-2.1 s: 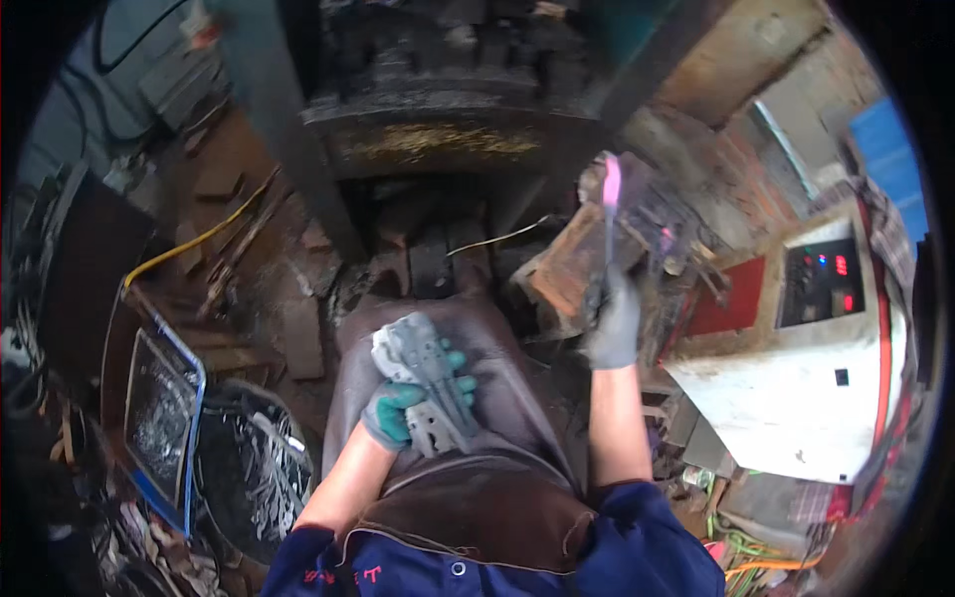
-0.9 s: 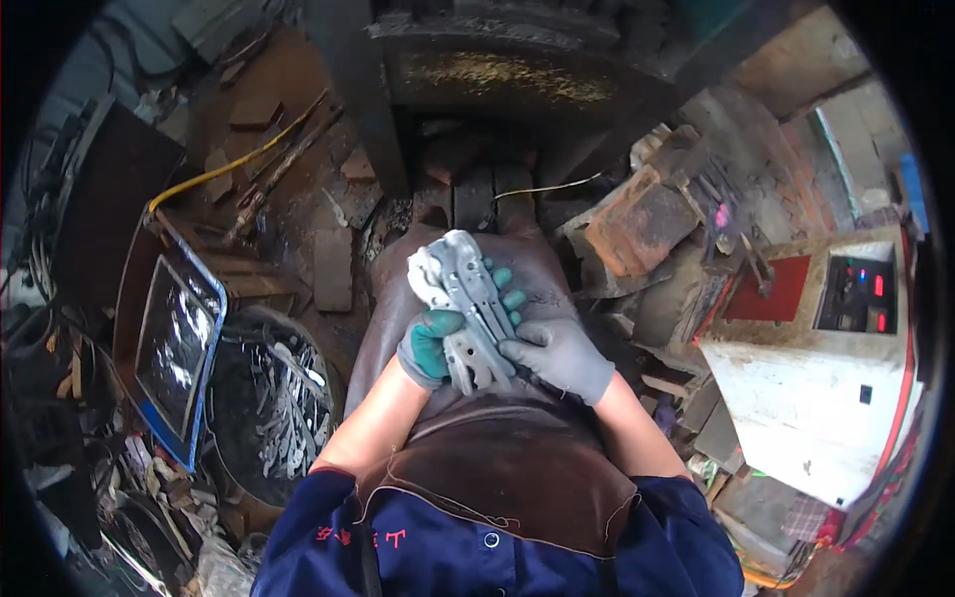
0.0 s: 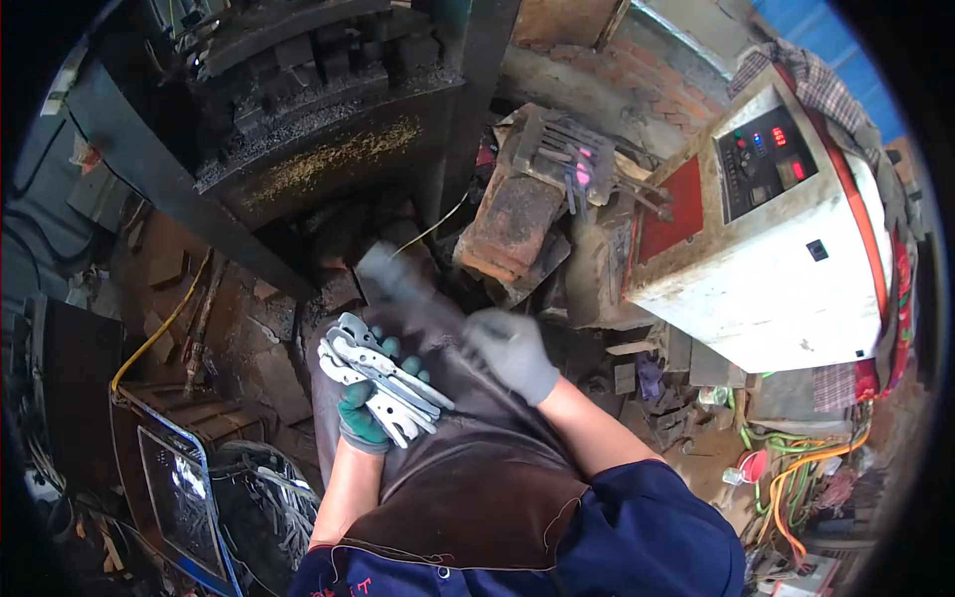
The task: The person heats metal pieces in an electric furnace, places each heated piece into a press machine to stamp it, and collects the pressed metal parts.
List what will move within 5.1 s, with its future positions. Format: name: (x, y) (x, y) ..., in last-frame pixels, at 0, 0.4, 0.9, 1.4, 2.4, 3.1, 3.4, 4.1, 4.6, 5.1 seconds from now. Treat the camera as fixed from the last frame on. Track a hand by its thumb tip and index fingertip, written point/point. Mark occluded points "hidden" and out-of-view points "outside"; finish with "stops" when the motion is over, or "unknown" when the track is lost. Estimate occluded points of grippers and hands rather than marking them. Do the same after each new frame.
metal plier blank: (415, 296) (545, 188) hidden hidden hidden hidden hidden hidden hidden hidden
metal plier blank: hidden hidden hidden hidden hidden hidden (415, 315) (585, 203) hidden hidden
right hand: (469, 325)/(463, 328) (548, 204)/(538, 211) (358, 69)/(342, 98) (267, 291)/(247, 218) (331, 61)/(326, 84) (429, 392)/(453, 386) (480, 324)/(467, 321) (592, 217)/(582, 218) (333, 59)/(321, 88) (258, 273)/(243, 233)

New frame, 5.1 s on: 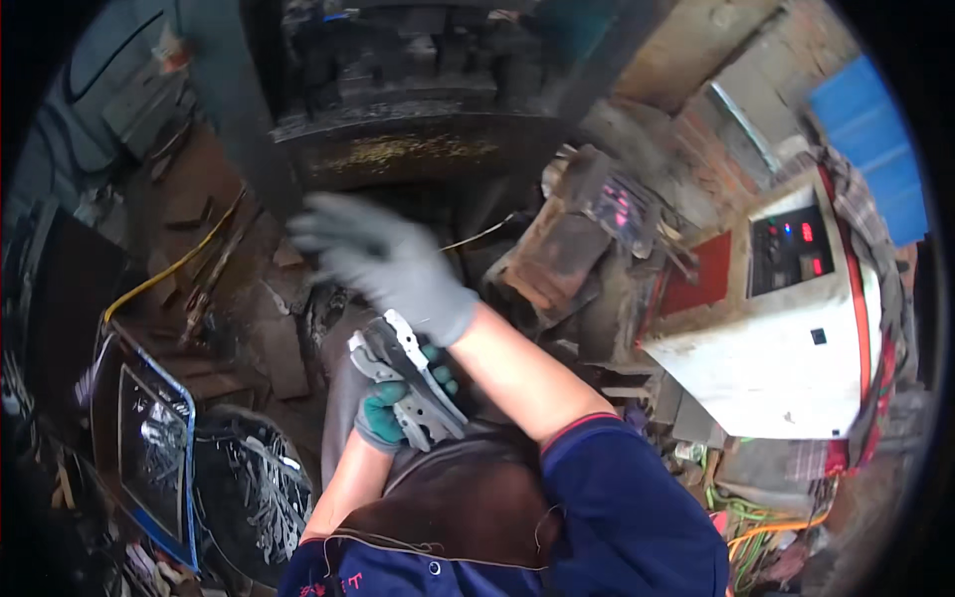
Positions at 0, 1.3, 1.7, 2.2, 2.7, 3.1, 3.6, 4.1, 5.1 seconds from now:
metal plier blank: hidden hidden hidden (606, 260) (599, 221) hidden hidden hidden hidden
left hand: (400, 389)/(429, 347) (405, 387)/(419, 334) (401, 383)/(431, 333) (402, 385)/(415, 330) (400, 384)/(412, 330) (414, 386)/(425, 327) (399, 390)/(416, 343) (408, 387)/(420, 333) (406, 383)/(416, 323)
right hand: (337, 250)/(324, 202) (472, 70)/(435, 95) (459, 401)/(467, 400) (601, 299)/(590, 297) (590, 243)/(583, 250) (448, 52)/(429, 68) (393, 237)/(381, 226) (596, 267)/(582, 266) (481, 313)/(484, 333)

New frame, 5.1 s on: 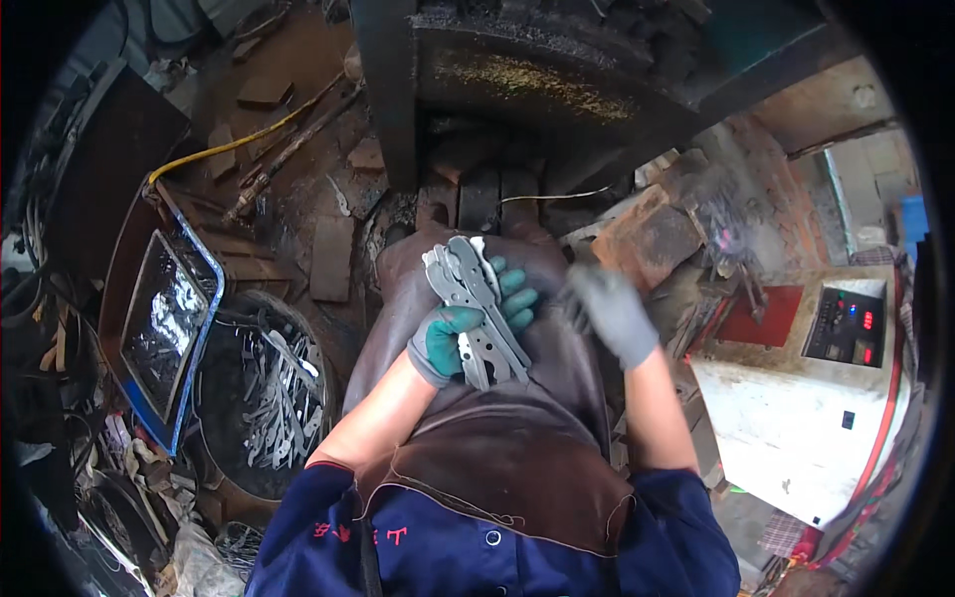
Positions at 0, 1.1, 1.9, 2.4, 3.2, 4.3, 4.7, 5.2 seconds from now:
metal plier blank: hidden hidden hidden (722, 259) (616, 7) hidden hidden (612, 1)
metal plier blank: hidden hidden hidden hidden hidden (525, 299) (571, 285) (703, 263)
left hand: (479, 317)/(502, 259) (476, 316)/(498, 266) (476, 318)/(503, 272) (479, 324)/(500, 270) (481, 321)/(505, 274) (469, 314)/(501, 289) (490, 320)/(508, 277) (490, 323)/(511, 276)
right hand: (574, 270)/(568, 291) (679, 237)/(673, 238) (494, 127)/(474, 120) (703, 283)/(686, 281) (621, 29)/(604, 41) (585, 329)/(578, 328) (595, 348)/(585, 341) (691, 290)/(690, 284)

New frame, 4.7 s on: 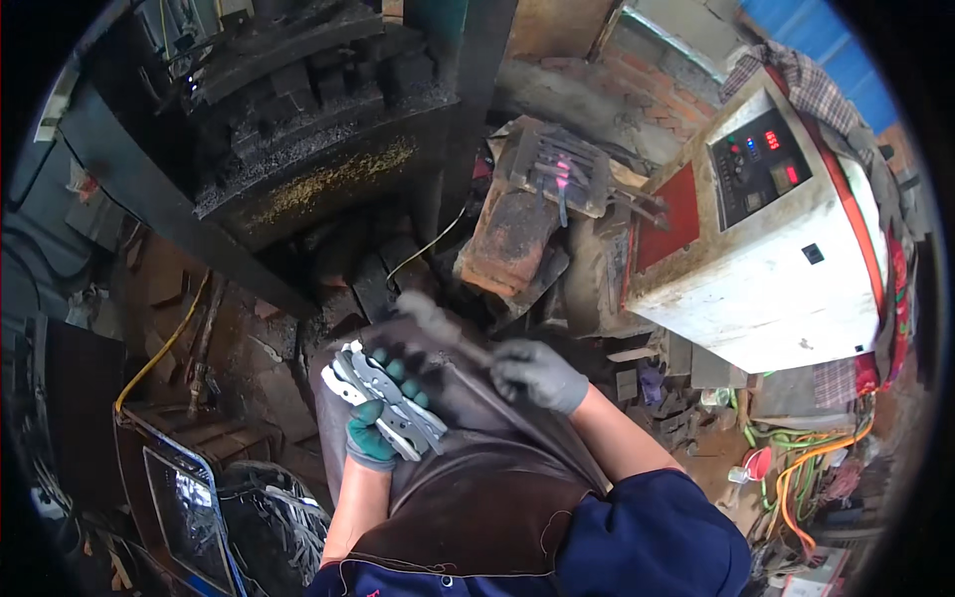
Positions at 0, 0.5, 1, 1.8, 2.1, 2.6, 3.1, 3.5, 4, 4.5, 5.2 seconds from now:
metal plier blank: hidden hidden hidden hidden (570, 192) (439, 129) (312, 73) hidden hidden hidden (310, 76)
metal plier blank: (445, 328) (577, 214) hidden hidden hidden hidden hidden hidden hidden hidden hidden
metal plier blank: hidden hidden hidden hidden hidden hidden hidden hidden (398, 367) (565, 217) hidden
left hand: (379, 405)/(384, 357) (379, 407)/(382, 357) (386, 403)/(391, 352) (401, 399)/(410, 361) (386, 403)/(386, 352) (390, 406)/(389, 352) (391, 403)/(390, 351) (389, 395)/(390, 346) (378, 400)/(384, 353) (387, 401)/(383, 351) (409, 388)/(420, 352)
right hand: (499, 368)/(490, 365) (582, 246)/(578, 241) (437, 136)/(424, 165) (405, 256)/(389, 253) (574, 217)/(557, 219) (480, 180)/(460, 185) (326, 78)/(317, 96) (414, 358)/(436, 354) (468, 386)/(464, 373) (572, 257)/(564, 249) (325, 110)/(308, 97)

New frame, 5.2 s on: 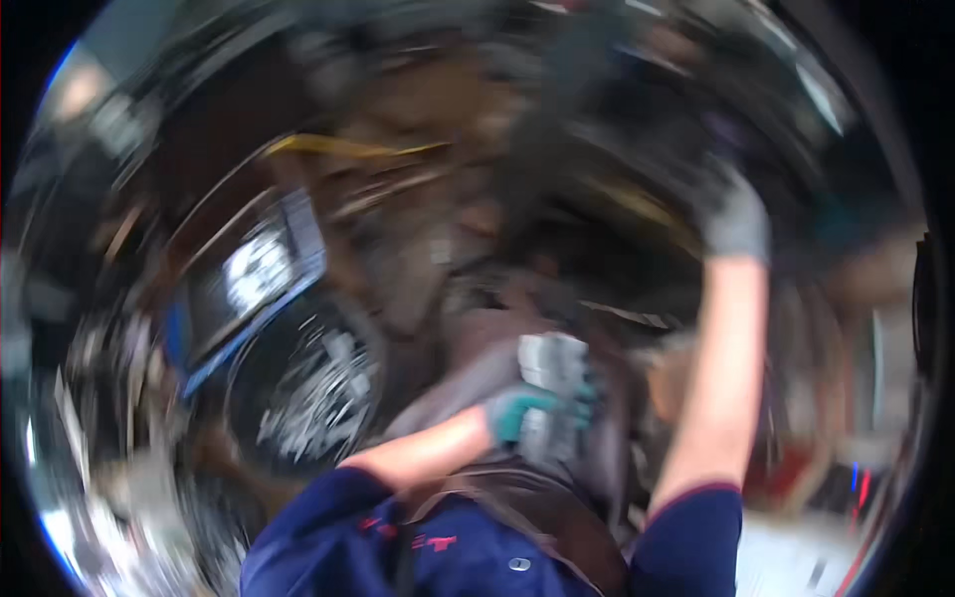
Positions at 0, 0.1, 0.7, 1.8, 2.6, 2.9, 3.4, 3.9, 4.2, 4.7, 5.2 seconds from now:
bunch of flat metal blanks: (551, 396) (549, 394) (533, 384) (544, 388) (535, 387) (550, 387) (548, 388) (546, 384) (544, 388) (529, 379) (545, 387)
metal plier blank: (722, 146) (718, 186) hidden hidden hidden hidden hidden hidden hidden hidden hidden
metal plier blank: hidden hidden hidden (706, 137) hidden hidden hidden (708, 138) (428, 150) hidden hidden
metal plier blank: hidden hidden hidden hidden (576, 375) (704, 380) (734, 360) hidden hidden hidden hidden
left hand: (566, 406)/(591, 389) (567, 403)/(591, 375) (533, 394)/(559, 357) (547, 396)/(574, 359) (538, 387)/(566, 358) (549, 392)/(575, 359) (549, 391)/(572, 357) (554, 394)/(580, 376) (563, 394)/(584, 382) (536, 387)/(559, 359) (544, 395)/(570, 361)
right hand: (710, 179)/(705, 154) (701, 216)/(684, 197) (696, 367)/(691, 361) (713, 147)/(696, 146) (607, 413)/(606, 407) (689, 424)/(689, 410) (718, 375)/(716, 368) (707, 169)/(692, 155) (533, 219)/(524, 195) (711, 391)/(703, 387) (731, 392)/(716, 393)

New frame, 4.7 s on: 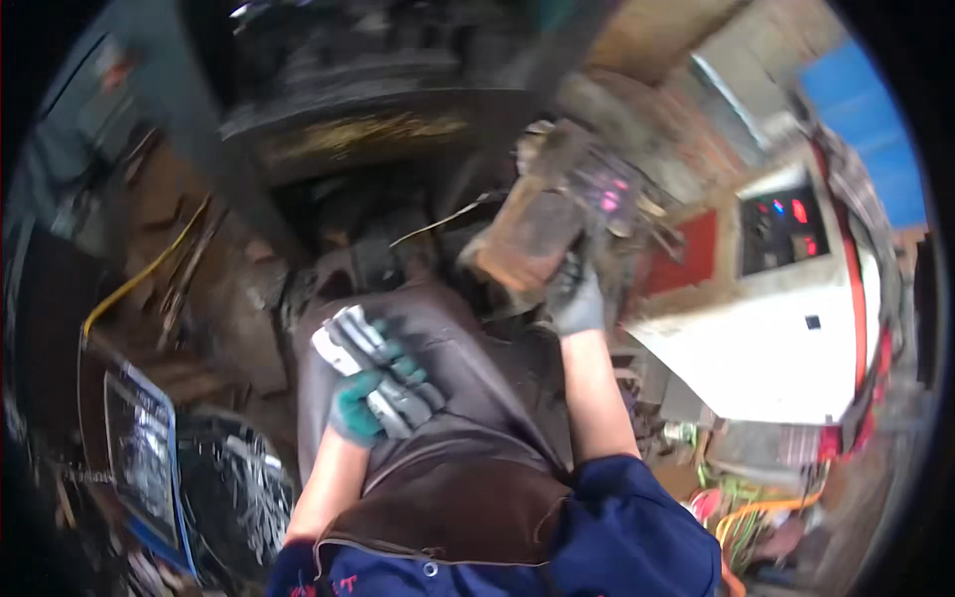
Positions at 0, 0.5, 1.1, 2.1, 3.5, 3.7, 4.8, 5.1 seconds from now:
bunch of flat metal blanks: (373, 370) (393, 366) (390, 369) (403, 366) (395, 367) (384, 369) stops
metal plier blank: hidden (600, 212) (407, 19) hidden (407, 23) (386, 49) hidden hidden
metal plier blank: hidden hidden hidden hidden hidden hidden (590, 230) (418, 50)
left hand: (380, 375)/(393, 331) (394, 377)/(405, 325) (396, 375)/(405, 324) (407, 375)/(439, 338) (407, 373)/(416, 325) (407, 375)/(416, 337) (398, 372)/(405, 325) (394, 371)/(400, 325)
right hand: (589, 254)/(578, 256) (601, 250)/(584, 261) (424, 34)/(407, 53) (414, 300)/(430, 304) (464, 61)/(440, 83) (412, 73)/(395, 76) (591, 256)/(575, 250) (446, 82)/(424, 90)

